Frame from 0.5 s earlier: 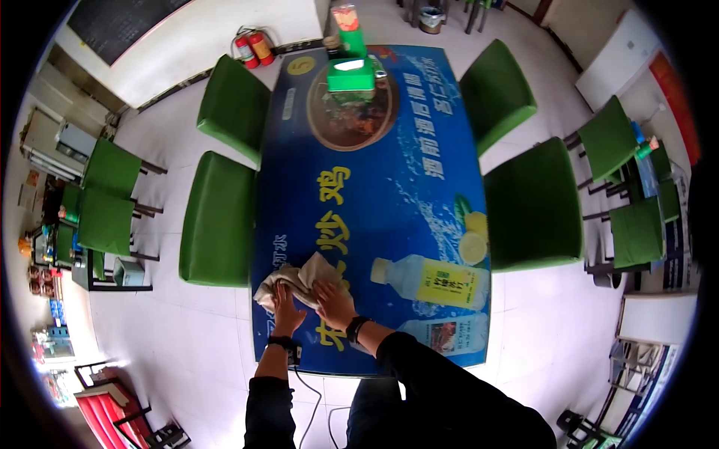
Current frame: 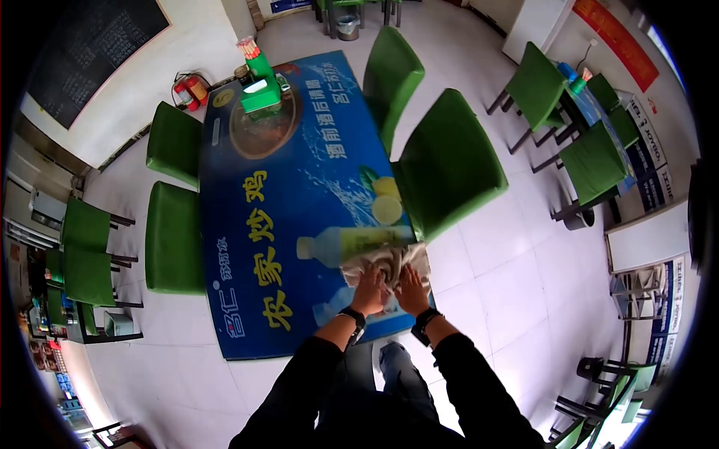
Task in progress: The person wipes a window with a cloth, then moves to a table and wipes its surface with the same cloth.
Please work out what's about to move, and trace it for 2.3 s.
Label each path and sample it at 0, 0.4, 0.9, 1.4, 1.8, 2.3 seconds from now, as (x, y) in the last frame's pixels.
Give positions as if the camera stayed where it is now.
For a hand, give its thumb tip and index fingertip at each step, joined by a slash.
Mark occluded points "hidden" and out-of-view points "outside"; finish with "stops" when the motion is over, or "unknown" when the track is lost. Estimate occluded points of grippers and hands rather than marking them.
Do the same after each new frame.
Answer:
beige cleaning cloth: (386, 266) (400, 317) (301, 291) (242, 332) (275, 314) (240, 313)
left hand: (380, 298)/(381, 272) (394, 348)/(399, 326) (291, 320)/(289, 301) (243, 376)/(239, 355) (269, 343)/(269, 328) (231, 356)/(234, 337)
right hand: (393, 290)/(401, 270) (402, 340)/(411, 322) (320, 309)/(320, 288) (246, 352)/(243, 339) (290, 327)/(293, 308) (241, 337)/(239, 323)

